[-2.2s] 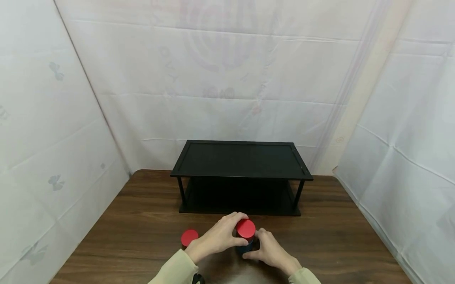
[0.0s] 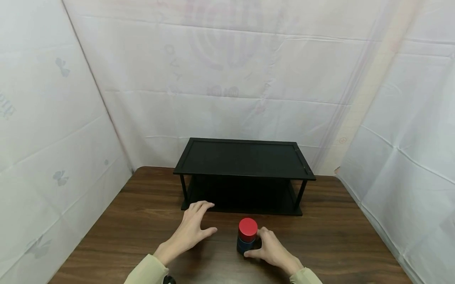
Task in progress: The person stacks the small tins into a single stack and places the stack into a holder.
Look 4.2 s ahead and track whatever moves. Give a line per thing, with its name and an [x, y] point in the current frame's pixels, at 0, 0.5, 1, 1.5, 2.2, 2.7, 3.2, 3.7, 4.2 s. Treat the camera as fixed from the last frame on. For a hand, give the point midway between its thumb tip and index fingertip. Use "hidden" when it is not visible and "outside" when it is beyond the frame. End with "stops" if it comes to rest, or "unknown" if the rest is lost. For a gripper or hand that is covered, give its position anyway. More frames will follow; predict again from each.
red round tin: [192, 236] [192, 236] [192, 236] [192, 236] [193, 236] [194, 230] [197, 226] [201, 219] [208, 215]
left hand: [210, 218] [200, 221] [195, 225] [194, 232] [190, 238] [191, 231] [195, 225] [199, 218] [205, 215]

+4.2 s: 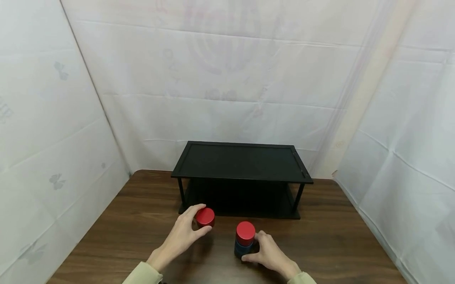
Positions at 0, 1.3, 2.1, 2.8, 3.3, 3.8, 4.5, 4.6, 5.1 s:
red round tin: [205, 219] [222, 213] [232, 215] [239, 218] [244, 220] [245, 221] [246, 225] stops
left hand: [203, 218] [220, 213] [231, 214] [238, 217] [242, 219] [244, 220] [245, 223] stops

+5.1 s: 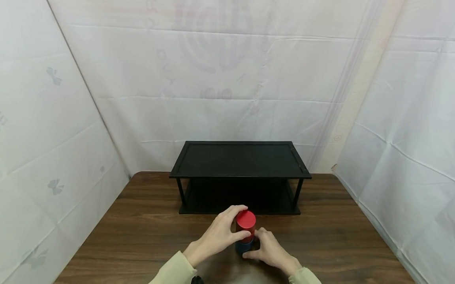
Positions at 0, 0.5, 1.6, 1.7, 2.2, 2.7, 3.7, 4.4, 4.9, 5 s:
red round tin: [247, 238] [247, 238] [247, 238] [247, 238] [247, 238] [242, 235] [241, 225] [239, 215] [239, 209] [239, 206]
red round tin: [246, 222] [246, 223] [246, 223] [246, 223] [246, 223] [245, 221] [244, 210] [243, 199] [243, 191] [243, 189]
blue round tin: [244, 247] [244, 247] [244, 247] [244, 247] [244, 247] [244, 245] [243, 235] [242, 224] [242, 218] [241, 215]
left hand: [244, 221] [237, 225] [240, 245] [240, 245] [240, 245] [239, 244] [238, 233] [235, 224] [235, 217] [235, 215]
right hand: [237, 246] [237, 246] [239, 247] [239, 247] [239, 248] [238, 246] [238, 237] [236, 226] [236, 220] [237, 218]

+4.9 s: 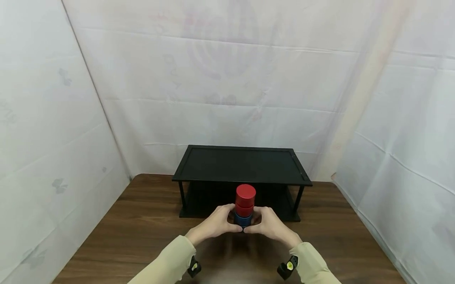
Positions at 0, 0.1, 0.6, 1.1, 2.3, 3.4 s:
red round tin: [245, 211] [244, 209] [243, 203] [243, 196] [246, 180] [249, 167]
red round tin: [245, 196] [245, 193] [244, 187] [245, 180] [248, 165] [251, 152]
blue round tin: [243, 222] [243, 219] [242, 213] [242, 207] [245, 191] [247, 179]
left hand: [236, 221] [237, 219] [234, 212] [234, 206] [237, 192] [239, 181]
right hand: [238, 224] [238, 222] [237, 217] [237, 211] [241, 195] [242, 183]

